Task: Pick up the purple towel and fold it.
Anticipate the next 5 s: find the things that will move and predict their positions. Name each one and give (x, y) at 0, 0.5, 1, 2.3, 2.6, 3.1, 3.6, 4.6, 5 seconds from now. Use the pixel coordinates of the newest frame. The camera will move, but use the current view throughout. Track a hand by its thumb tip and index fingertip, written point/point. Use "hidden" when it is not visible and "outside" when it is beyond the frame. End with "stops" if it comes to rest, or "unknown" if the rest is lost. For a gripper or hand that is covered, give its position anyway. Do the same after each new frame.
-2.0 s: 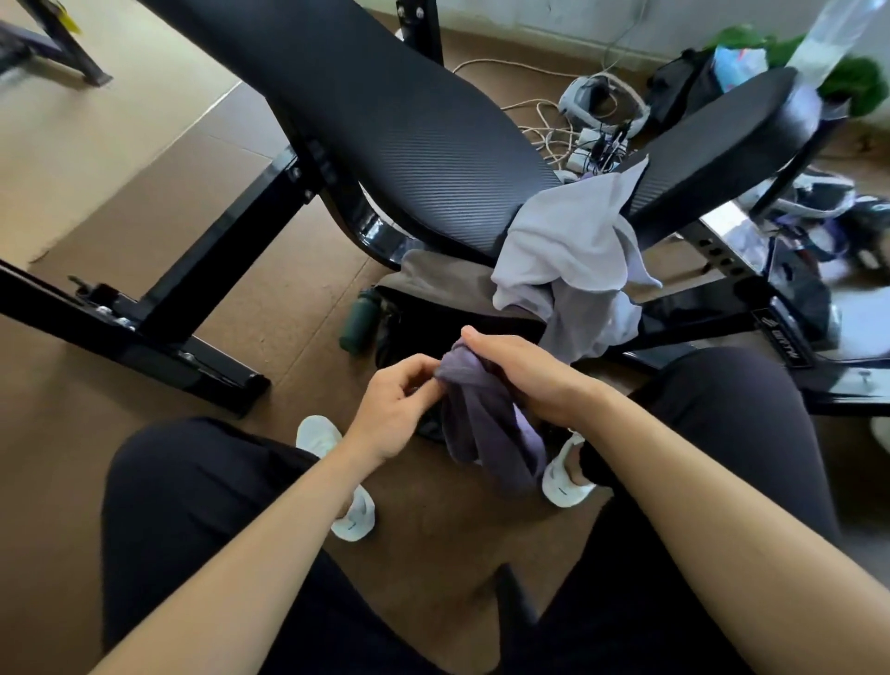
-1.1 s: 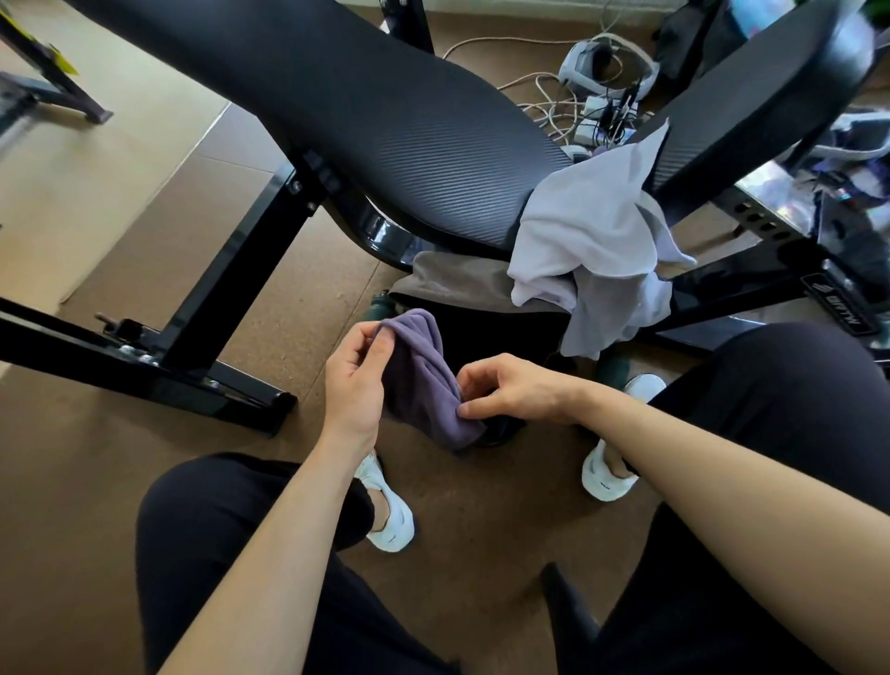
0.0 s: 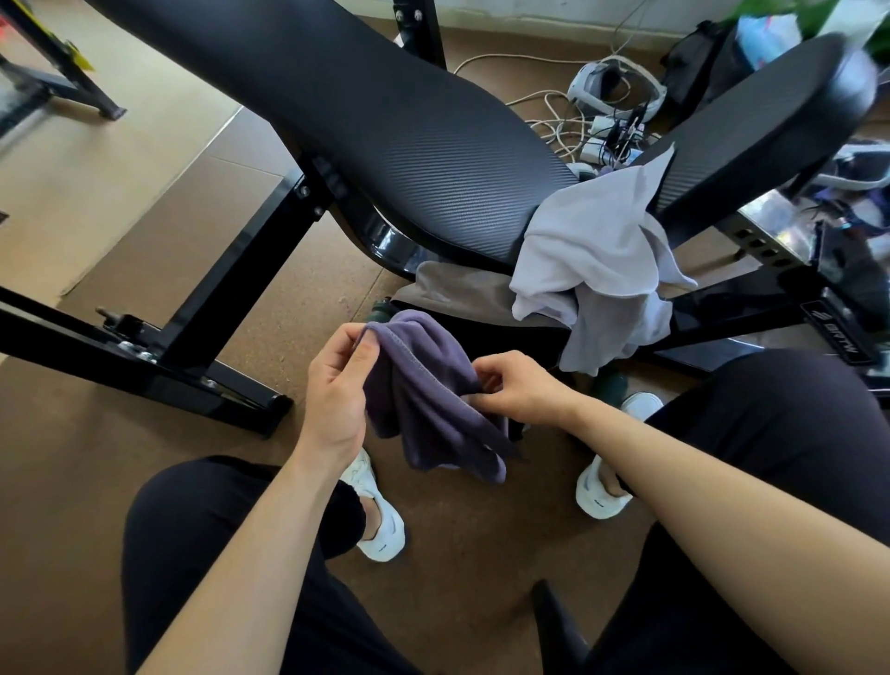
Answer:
purple towel: (431, 392) (410, 377) (406, 381) (477, 427) (513, 350) (490, 389) (450, 389) (444, 397) (429, 377)
left hand: (379, 330)/(390, 339) (347, 321)/(381, 318) (343, 324)/(386, 322) (463, 405)/(458, 395) (465, 423)/(457, 430) (443, 364)/(454, 368) (452, 374)/(458, 358) (419, 354)/(437, 344) (364, 333)/(377, 317)
right hand: (459, 399)/(462, 391) (441, 386)/(470, 370) (445, 370)/(449, 380) (476, 358)/(483, 358) (550, 260)/(552, 267) (512, 323)/(504, 304) (478, 382)/(459, 358) (459, 400)/(470, 396) (480, 434)/(496, 429)

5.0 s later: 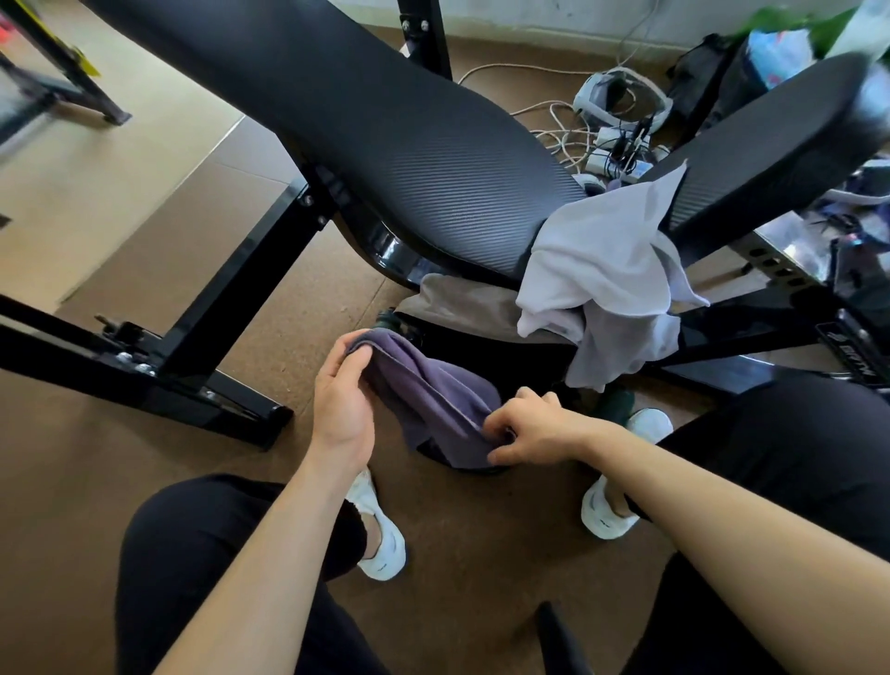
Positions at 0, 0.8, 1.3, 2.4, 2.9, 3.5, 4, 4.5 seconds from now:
purple towel: (434, 398) (417, 399) (419, 418) (438, 404) (449, 389) (442, 402) (426, 444) (457, 404)
left hand: (367, 351)/(381, 336) (323, 371)/(335, 360) (325, 369)/(340, 355) (330, 374)/(339, 363) (340, 376)/(344, 363) (329, 375)/(338, 361) (330, 373)/(344, 359) (416, 375)/(419, 372)
right hand: (485, 457)/(502, 452) (508, 381)/(504, 382) (514, 428)/(505, 409) (532, 377)/(522, 385) (546, 343)/(535, 335) (553, 358)/(500, 343) (509, 455)/(462, 426) (497, 416)/(490, 361)

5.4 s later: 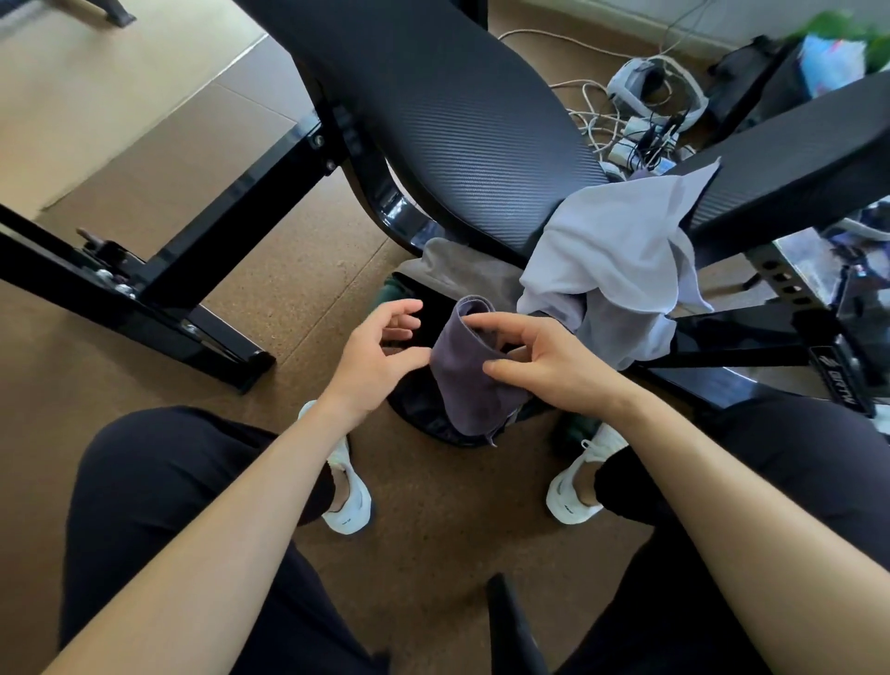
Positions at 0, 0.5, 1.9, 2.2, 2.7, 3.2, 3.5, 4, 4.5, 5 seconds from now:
purple towel: (470, 369) (458, 408) (477, 329) (470, 347) (468, 377) (478, 369) (476, 361) (469, 346) (466, 363) (486, 366)
left hand: (430, 353)/(426, 310) (457, 383)/(454, 370) (377, 311)/(379, 309) (371, 316)/(358, 323) (463, 363)/(454, 342) (475, 392)/(480, 345) (459, 370)/(471, 339) (459, 341)/(440, 329) (457, 372)/(426, 311) (487, 413)/(491, 346)
right hand: (488, 365)/(460, 319) (508, 385)/(473, 328) (594, 281)/(603, 307) (579, 292)/(590, 314) (475, 339)/(483, 354) (473, 344)/(475, 338) (491, 341)/(477, 333) (510, 314)/(494, 316) (494, 329)/(491, 342) (482, 331)/(470, 344)

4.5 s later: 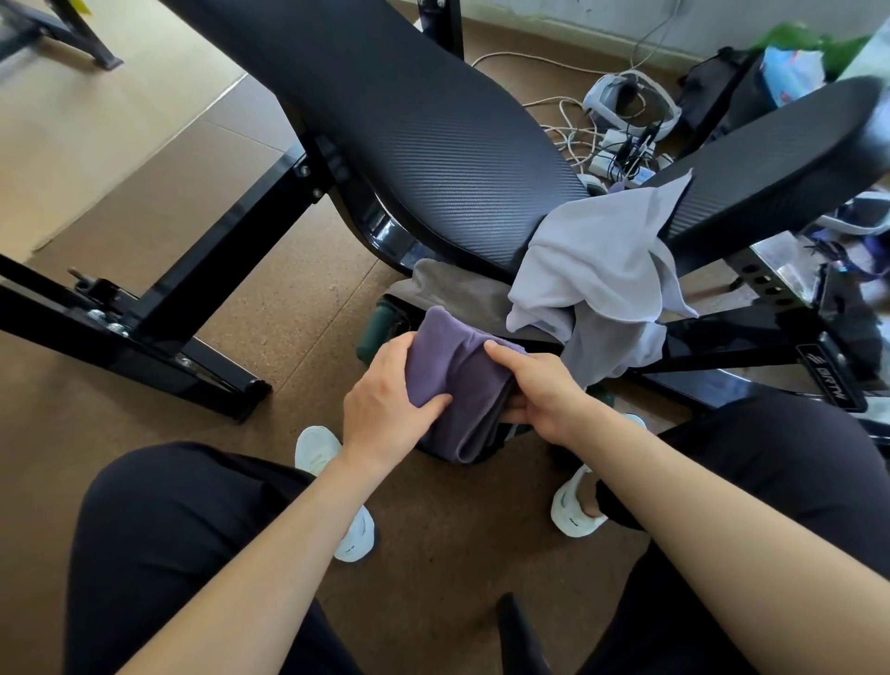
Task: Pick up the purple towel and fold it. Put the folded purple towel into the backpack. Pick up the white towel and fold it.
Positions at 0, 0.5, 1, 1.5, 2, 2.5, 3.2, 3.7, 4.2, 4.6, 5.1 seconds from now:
purple towel: (459, 383) (478, 384) (464, 395) (411, 383) (400, 360) (490, 338) (485, 364) (479, 361) hidden hidden hidden
black and grey backpack: (466, 303) (466, 303) (466, 303) (466, 303) (429, 303) (475, 292) (477, 286) (473, 316) (478, 364) stops
white towel: (587, 257) (587, 257) (587, 257) (587, 257) (587, 257) (587, 257) (587, 257) (587, 257) (587, 257) (603, 234) (593, 255)
white towel: (613, 348) (613, 348) (613, 348) (613, 348) (613, 348) (613, 348) (613, 348) (613, 348) (613, 348) (613, 348) (594, 353)
left hand: (450, 393)/(416, 334) (482, 432)/(482, 364) (473, 405)/(459, 348) (419, 389)/(401, 350) (403, 370)/(387, 327) (468, 364)/(489, 319) (486, 368)/(474, 359) (468, 380)/(468, 355) (534, 280)/(537, 276) (650, 266)/(617, 264) (581, 252)/(568, 272)
right hand: (484, 347)/(483, 360) (473, 351)/(462, 363) (474, 356)/(469, 364) (494, 364)/(474, 345) (521, 276)/(498, 262) (535, 257)/(502, 239) (542, 257)/(505, 231) (537, 274)/(506, 251) (608, 278)/(609, 252) (643, 294)/(631, 272) (618, 272)/(618, 276)

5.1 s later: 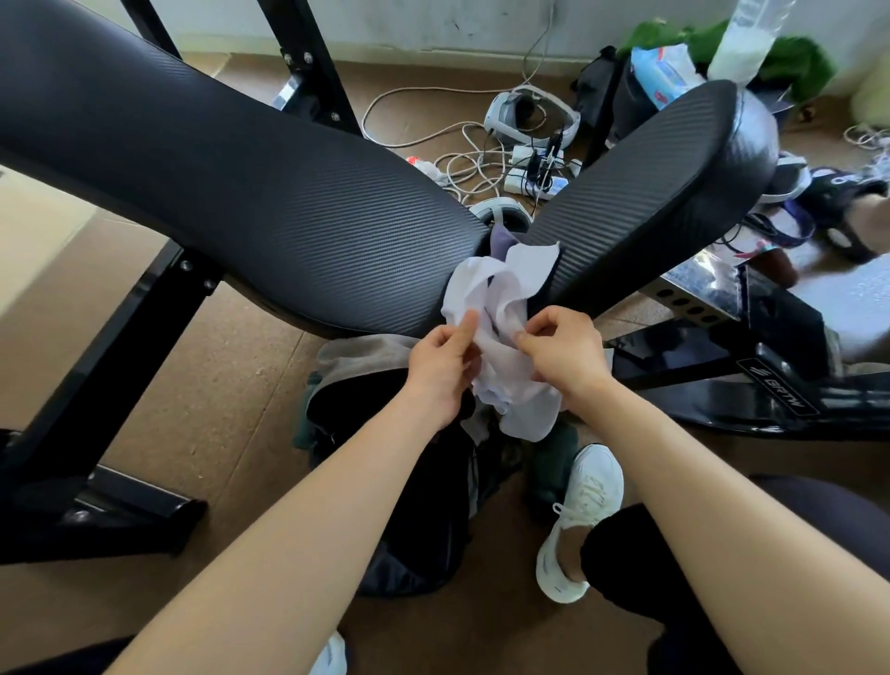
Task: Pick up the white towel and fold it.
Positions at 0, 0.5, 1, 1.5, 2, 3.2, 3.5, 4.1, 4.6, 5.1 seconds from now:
white towel: (489, 317) (397, 392) (372, 351) (286, 352) (299, 582) (363, 576) (325, 573) (333, 565) (382, 585) (393, 475)
white towel: (531, 406) (519, 351) (508, 340) (525, 454) stops
purple towel: (501, 241) (501, 241) (486, 346) (587, 370) stops
left hand: (476, 316)/(465, 344) (374, 370)/(361, 361) (274, 281)/(311, 291) (190, 259)/(232, 260) (152, 496)/(195, 493) (328, 550)/(315, 551) (241, 491)/(232, 499) (287, 514)/(290, 513) (345, 540)/(341, 528) (325, 520)/(291, 554)
right hand: (521, 331)/(523, 335) (516, 266)/(518, 279) (461, 299)/(463, 248) (370, 436)/(377, 406) (350, 645)/(325, 571) (373, 532)/(377, 552) (386, 550)/(418, 542) (376, 520)/(379, 476) (361, 488)/(367, 502) (437, 388)/(439, 396)

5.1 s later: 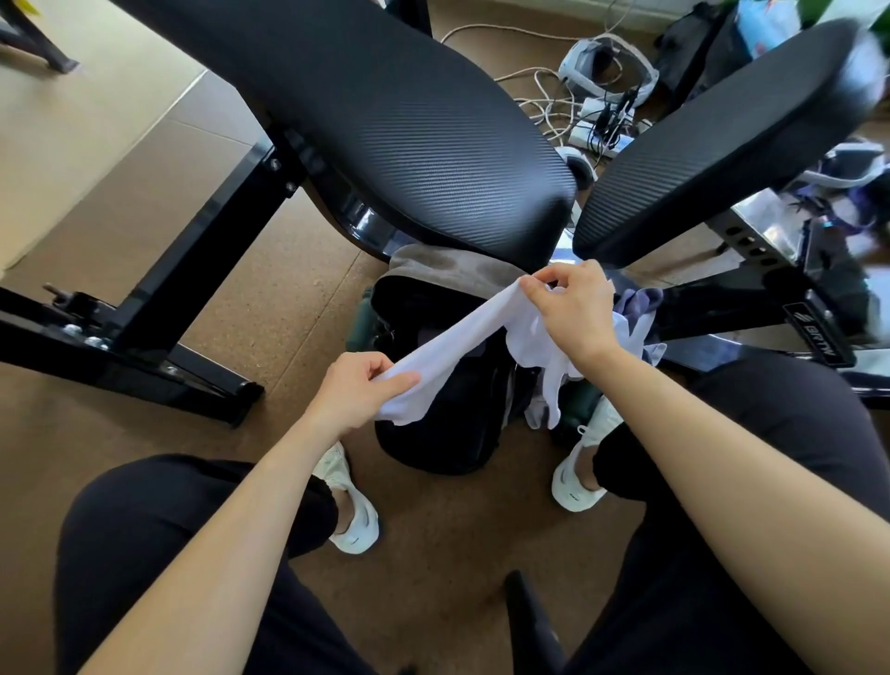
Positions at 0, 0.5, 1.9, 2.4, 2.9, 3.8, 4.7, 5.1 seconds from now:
white towel: (480, 341) (438, 417) (453, 398) (412, 368) (404, 359) (453, 367) (448, 383) (450, 398)
left hand: (416, 372)/(388, 392) (432, 363)/(432, 370) (436, 355)/(443, 333) (331, 309)/(340, 302) (293, 330)/(302, 324) (375, 334)/(370, 341) (442, 371)/(437, 392) (437, 374)/(462, 380)
right hand: (527, 275)/(525, 285) (471, 359)/(457, 351) (436, 350)/(462, 362) (485, 405)/(505, 394) (493, 329)/(494, 312) (493, 317)/(539, 343) (443, 365)/(446, 379) (455, 383)/(461, 367)

